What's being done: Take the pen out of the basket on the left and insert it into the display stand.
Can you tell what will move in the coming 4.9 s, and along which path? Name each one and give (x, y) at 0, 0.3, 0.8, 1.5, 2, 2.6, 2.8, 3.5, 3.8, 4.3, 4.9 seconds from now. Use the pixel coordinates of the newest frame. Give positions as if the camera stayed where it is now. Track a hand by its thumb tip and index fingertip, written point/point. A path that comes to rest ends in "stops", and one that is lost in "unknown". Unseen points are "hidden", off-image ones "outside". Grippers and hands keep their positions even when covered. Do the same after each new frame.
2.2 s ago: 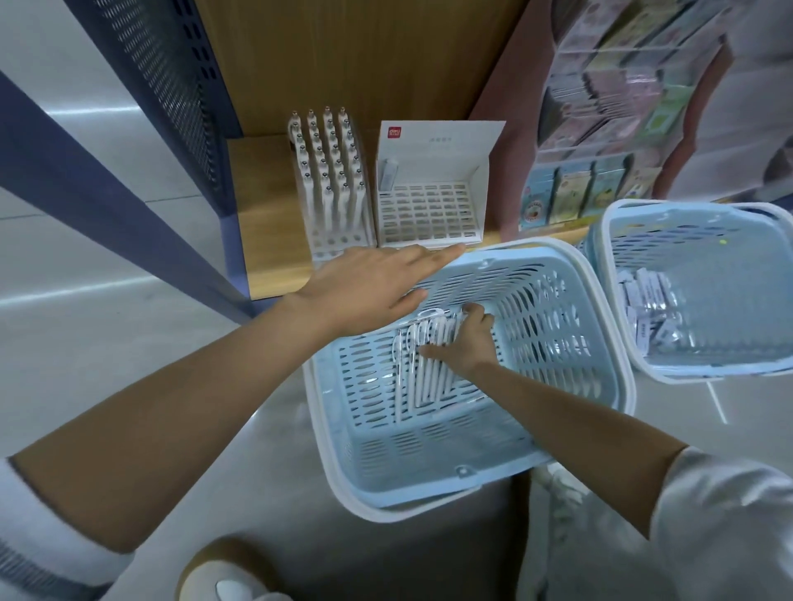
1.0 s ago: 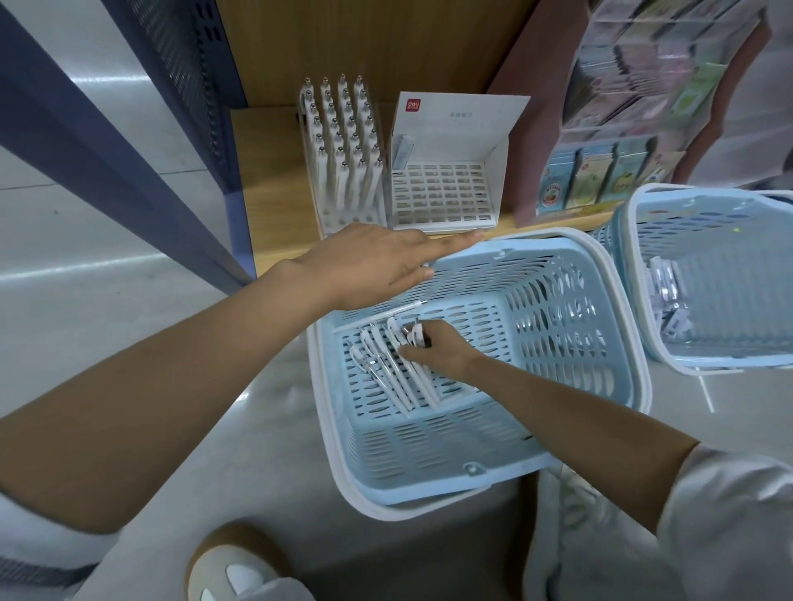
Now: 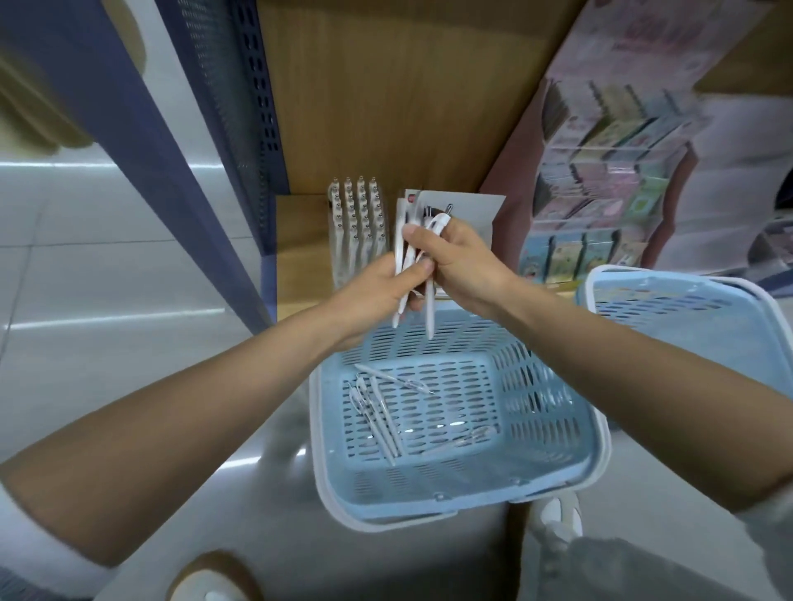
bunch of white pens: (415, 260) (374, 229) (346, 221) (319, 220) (314, 214) (307, 224) (307, 223) (305, 222) (308, 223) (343, 220) (329, 231)
white pen: hidden (396, 275) (373, 251) (376, 241) (384, 239) (343, 245) (344, 244) (344, 250) hidden hidden hidden
left hand: (429, 259)/(432, 270) (392, 247)/(403, 267) (363, 234)/(371, 248) (335, 231)/(335, 250) (320, 218)/(335, 250) (309, 232)/(328, 262) (306, 229)/(326, 259) (303, 231)/(324, 260) (308, 230)/(327, 261) (354, 227)/(357, 258) (335, 244)/(347, 259)
right hand: (401, 230)/(397, 252) (397, 233)/(385, 239) (383, 213)/(382, 201) (384, 225)/(377, 213) (391, 225)/(381, 212) (350, 232)/(340, 222) (351, 230)/(343, 221) (344, 243)/(339, 234) (339, 249)/(333, 240) (358, 204)/(355, 202) (382, 231)/(389, 211)

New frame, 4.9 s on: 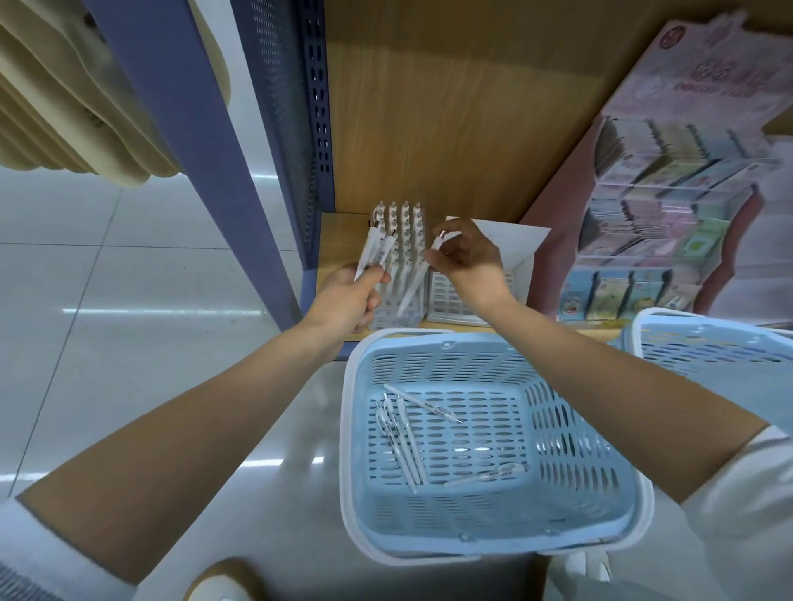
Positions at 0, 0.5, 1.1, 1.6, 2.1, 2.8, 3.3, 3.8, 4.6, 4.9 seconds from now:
bunch of white pens: (373, 254) (377, 247) (379, 253) (385, 258) (395, 259) (379, 251) (384, 254) (389, 262) hidden hidden
white pen: hidden hidden hidden hidden hidden hidden hidden hidden (417, 254) (400, 277)
left hand: (377, 267)/(387, 282) (383, 262)/(393, 277) (382, 268)/(393, 282) (390, 274)/(399, 287) (394, 257)/(410, 274) (365, 254)/(382, 264) (372, 258)/(384, 265) (385, 272)/(380, 269) (376, 270)/(391, 233) (361, 278)/(388, 234)
right hand: (423, 256)/(432, 238) (420, 273)/(429, 254) (418, 279)/(426, 264) (413, 268)/(430, 258) (419, 236)/(419, 231) (419, 265)/(413, 249) (414, 272)/(415, 261) (407, 276)/(412, 266) (440, 235)/(435, 231) (411, 269)/(405, 259)

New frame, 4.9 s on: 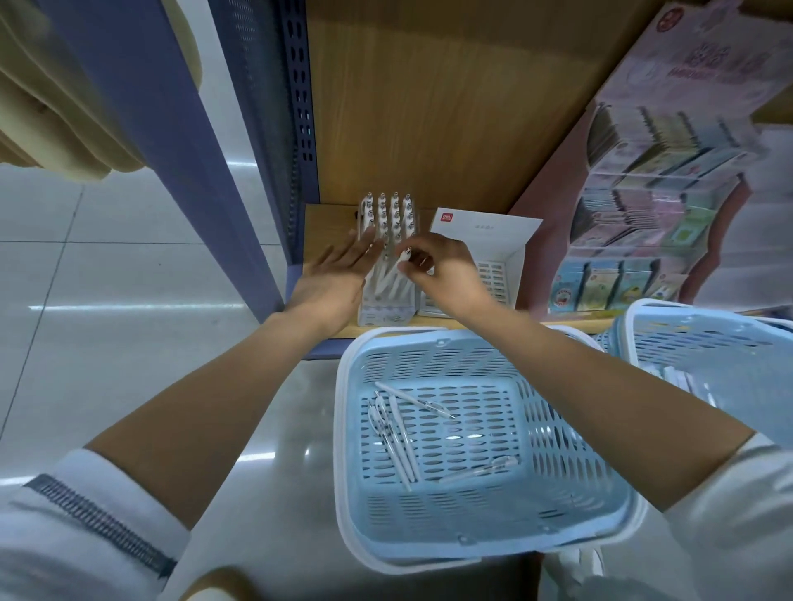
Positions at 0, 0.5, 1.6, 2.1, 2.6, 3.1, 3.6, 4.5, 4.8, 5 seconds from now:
bunch of white pens: (393, 439) (393, 439) (392, 429) (397, 441) (464, 380) (431, 288) (410, 304) (374, 243) (365, 236) (386, 243)
white pen: hidden hidden hidden hidden hidden hidden hidden (402, 293) (436, 252) (430, 234)
left hand: (350, 274)/(377, 228) (356, 277)/(374, 231) (401, 357)/(415, 319) (397, 355)/(414, 317) (404, 314)/(423, 294) (431, 287)/(444, 310) (430, 281)/(441, 309) (392, 251)/(392, 276) (403, 248)/(397, 258) (423, 275)/(408, 281)
right hand: (402, 264)/(397, 254) (395, 275)/(393, 261) (374, 442)/(404, 391) (386, 447)/(399, 439) (435, 386)/(441, 378) (422, 251)/(425, 281) (408, 261)/(414, 283) (428, 301)/(411, 287) (433, 261)/(434, 260) (419, 256)/(427, 250)

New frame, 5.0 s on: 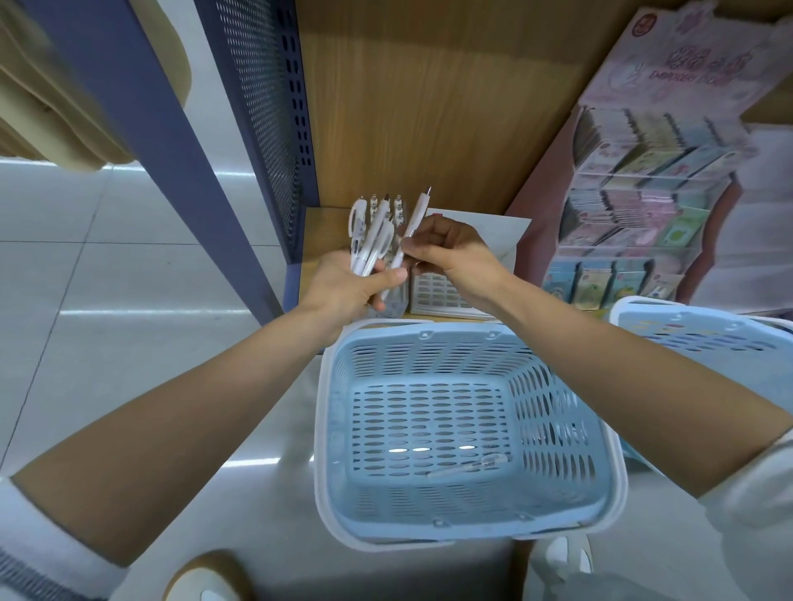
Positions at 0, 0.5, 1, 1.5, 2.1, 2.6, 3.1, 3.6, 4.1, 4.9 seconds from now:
bunch of white pens: (369, 238) (346, 233) (316, 243) (319, 247) (345, 243) (351, 242) (348, 241) (353, 240) (359, 246) (353, 235)
white pen: (411, 229) (409, 219) (371, 270) (366, 270) hidden hidden hidden hidden hidden hidden
white pen: hidden hidden hidden hidden (360, 262) (410, 230) (403, 275) (404, 277) hidden hidden
left hand: (404, 268)/(390, 274) (375, 242)/(368, 258) (332, 244)/(336, 269) (332, 249)/(336, 269) (352, 245)/(362, 271) (366, 253)/(369, 267) (356, 254)/(361, 265) (362, 258)/(364, 272) (368, 260)/(371, 271) (352, 246)/(357, 253)
right hand: (401, 251)/(409, 245) (429, 195)/(431, 199) (381, 263)/(384, 249) (368, 266)/(369, 259) (373, 241)/(368, 246) (449, 195)/(448, 198) (405, 265)/(413, 259) (404, 270)/(412, 264) (393, 283)/(412, 263) (416, 242)/(409, 235)

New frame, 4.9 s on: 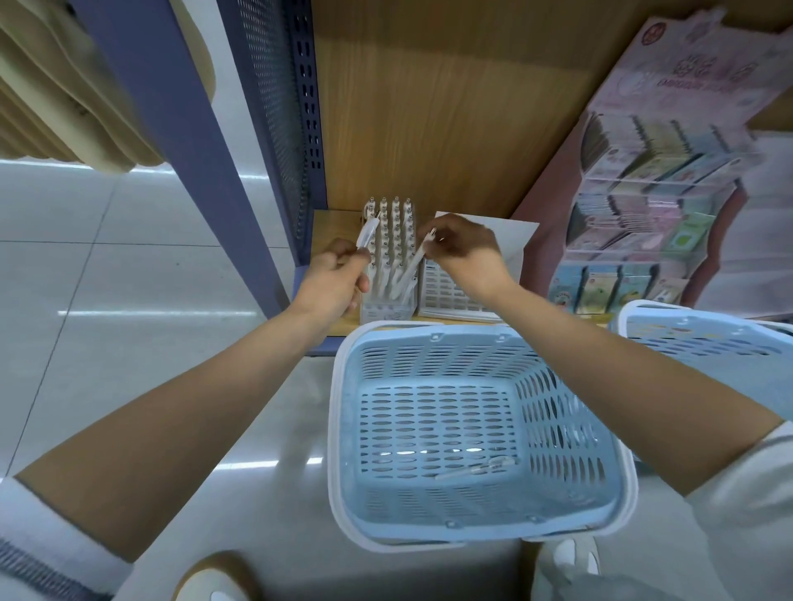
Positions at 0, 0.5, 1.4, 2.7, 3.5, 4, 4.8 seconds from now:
white pen: (413, 264) (400, 279) hidden hidden hidden hidden hidden
white pen: hidden hidden (397, 260) (386, 278) hidden hidden hidden
white pen: (477, 468) (477, 468) (477, 468) (477, 468) (477, 468) (467, 470) (468, 350)
left hand: (364, 248)/(369, 255) (368, 257)/(374, 263) (393, 271)/(388, 270) (357, 292)/(381, 250) (410, 308)/(415, 279) (450, 353)/(481, 303) (471, 323)/(435, 343)
right hand: (427, 245)/(420, 238) (407, 277)/(402, 265) (408, 243)/(402, 235) (387, 285)/(390, 269) (431, 263)/(431, 271) (461, 477)/(454, 462) (468, 357)/(463, 347)

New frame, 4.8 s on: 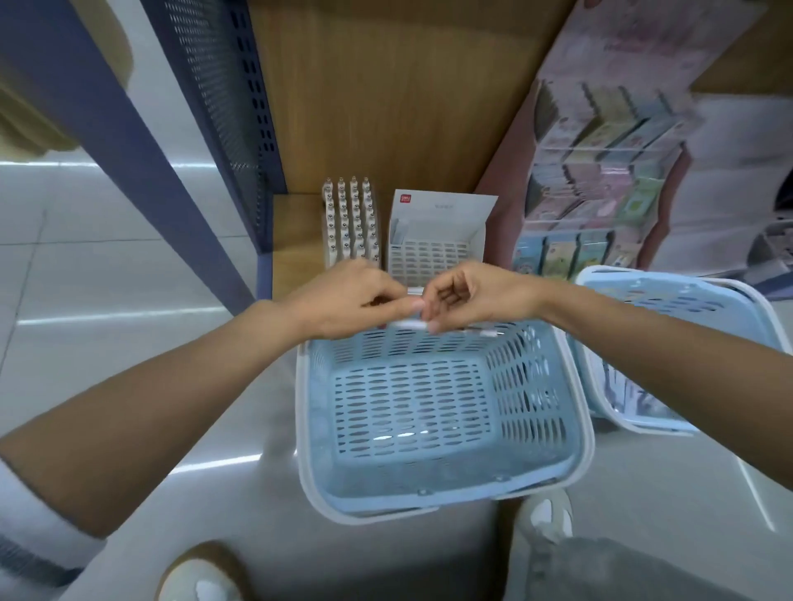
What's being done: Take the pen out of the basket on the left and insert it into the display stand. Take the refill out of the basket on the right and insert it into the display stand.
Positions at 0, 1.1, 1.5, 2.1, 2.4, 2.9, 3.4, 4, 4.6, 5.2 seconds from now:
white pen: (428, 325) (349, 256) (344, 259) hidden hidden hidden hidden hidden hidden hidden
small refill pack: hidden hidden hidden hidden hidden hidden hidden (639, 365) (639, 365) (625, 357)
left hand: (427, 298)/(396, 321) (300, 280)/(345, 231) (296, 279)/(333, 229) (290, 287)/(332, 233) (293, 285)/(329, 231) (298, 288)/(328, 235) (368, 238)/(372, 217) (614, 324)/(615, 283) (615, 320)/(603, 288) (608, 321)/(607, 288)
right hand: (429, 332)/(423, 322) (344, 260)/(341, 253) (341, 263)/(338, 252) (342, 270)/(345, 253) (336, 270)/(341, 256) (331, 265)/(341, 260) (417, 221)/(411, 218) (615, 345)/(614, 344) (574, 377)/(579, 334) (569, 377)/(571, 363)

